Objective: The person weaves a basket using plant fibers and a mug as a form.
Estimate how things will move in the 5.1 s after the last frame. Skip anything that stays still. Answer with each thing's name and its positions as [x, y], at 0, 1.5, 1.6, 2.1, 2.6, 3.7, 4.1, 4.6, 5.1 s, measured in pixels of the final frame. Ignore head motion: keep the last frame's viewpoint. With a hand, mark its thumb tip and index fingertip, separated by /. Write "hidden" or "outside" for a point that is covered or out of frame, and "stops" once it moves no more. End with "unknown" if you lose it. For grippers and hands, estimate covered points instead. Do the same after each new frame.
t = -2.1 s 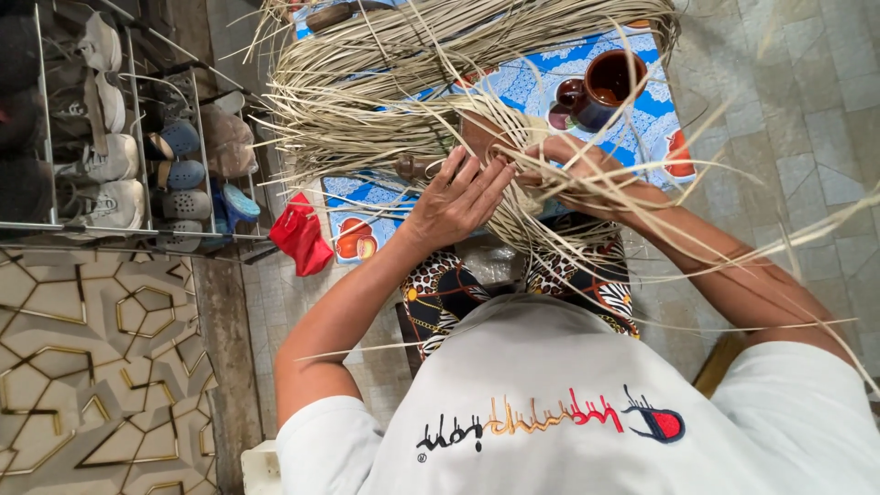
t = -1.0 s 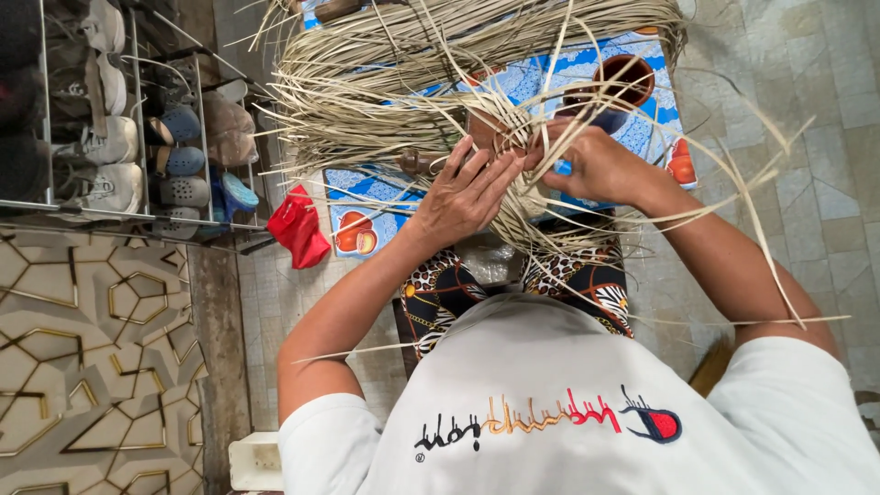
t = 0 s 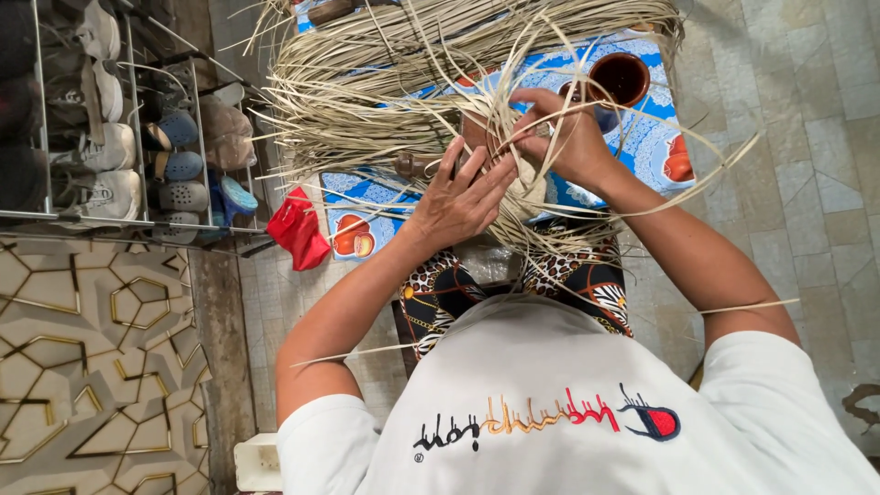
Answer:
left hand: [497, 198]/[514, 171] [504, 183]/[533, 153] [501, 182]/[529, 153] [503, 183]/[528, 154] [516, 191]/[528, 156] [536, 198]/[535, 153] [534, 196]/[530, 158] [533, 197]/[526, 165] [534, 191]/[538, 156]
right hand: [515, 141]/[509, 101] [874, 80]/[861, 72] [805, 115]/[793, 105] [527, 149]/[524, 145] [525, 148]/[525, 150] [534, 152]/[537, 151] [534, 167]/[538, 158] [481, 154]/[495, 161] [334, 378]/[260, 293]

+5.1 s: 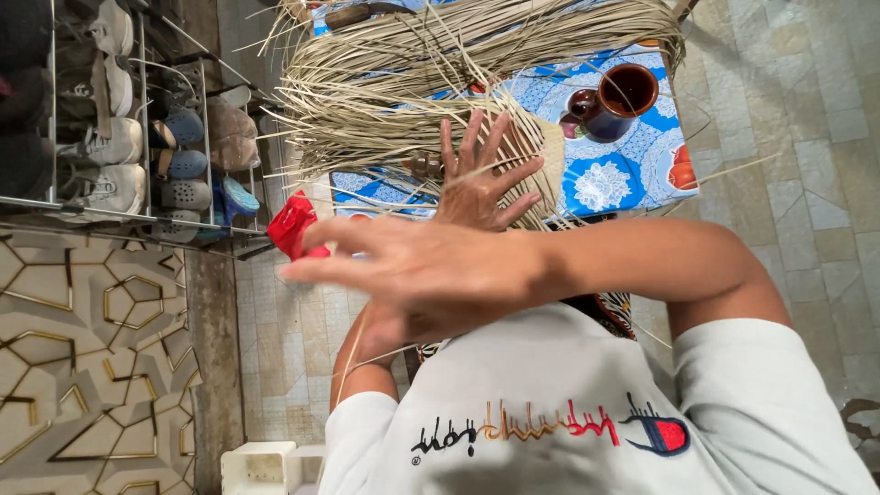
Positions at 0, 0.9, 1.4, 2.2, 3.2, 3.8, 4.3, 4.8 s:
left hand: [542, 195]/[546, 161] [492, 165]/[490, 142] [481, 191]/[475, 195] [476, 191]/[470, 195] [484, 195]/[466, 145] [513, 234]/[487, 172] [531, 248]/[491, 168] [523, 235]/[496, 167]
right hand: [358, 357]/[289, 272] [547, 178]/[543, 159] [539, 182]/[533, 157] [479, 212]/[472, 181] [472, 206]/[462, 181] [480, 207]/[497, 153] [548, 182]/[556, 116] [514, 202]/[508, 152]

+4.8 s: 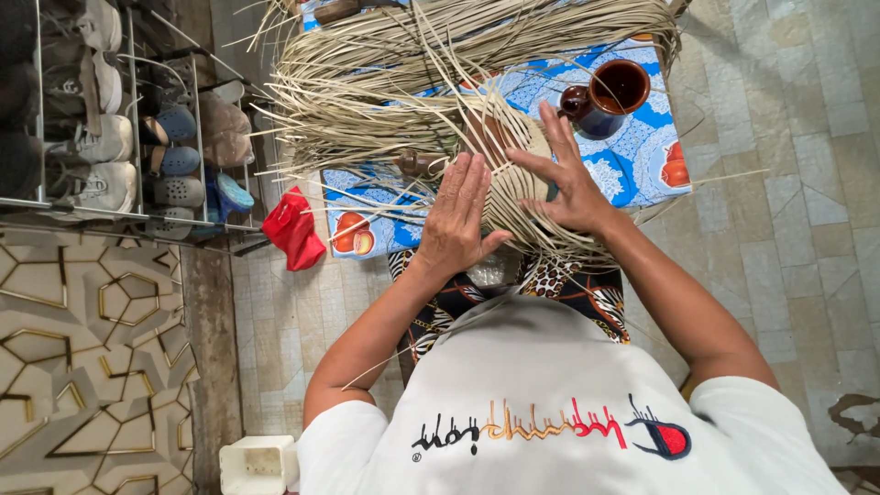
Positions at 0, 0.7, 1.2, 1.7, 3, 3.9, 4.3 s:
partly woven fiber basket with loose strands: [513, 168] [512, 170] [518, 173] [517, 169] [526, 182] [530, 174] [531, 172]
left hand: [518, 238]/[490, 169] [513, 229]/[492, 175] [516, 224]/[495, 180] [508, 215]/[496, 174] [500, 220]/[505, 185] [501, 210]/[506, 183] [498, 206]/[501, 181]
right hand: [510, 203]/[504, 153] [512, 190]/[497, 176] [454, 80]/[455, 80] unknown

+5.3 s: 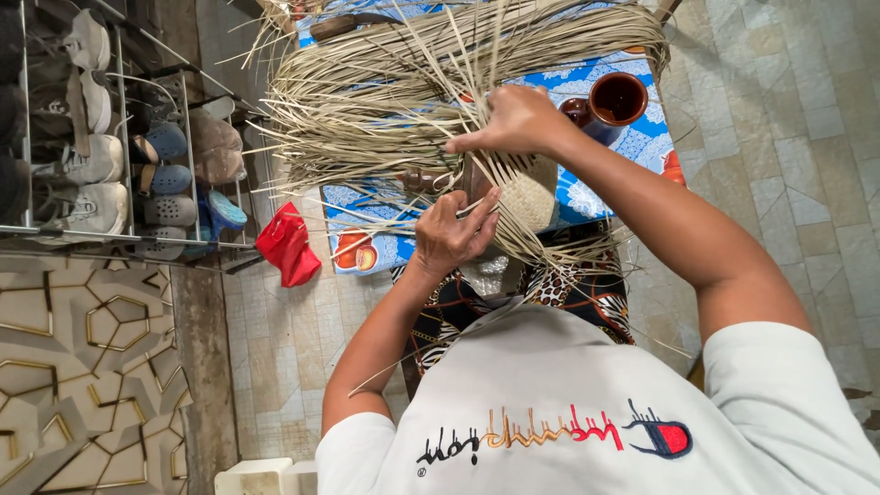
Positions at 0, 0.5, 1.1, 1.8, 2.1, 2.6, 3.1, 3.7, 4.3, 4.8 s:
right hand: [448, 149]/[488, 125] [506, 89]/[507, 96] [506, 197]/[485, 168] [516, 213]/[497, 191] [512, 201]/[499, 195] [501, 184]/[496, 180] [489, 179]/[492, 167] [505, 200]/[498, 192] [503, 204]/[499, 194] [480, 159]/[480, 151]

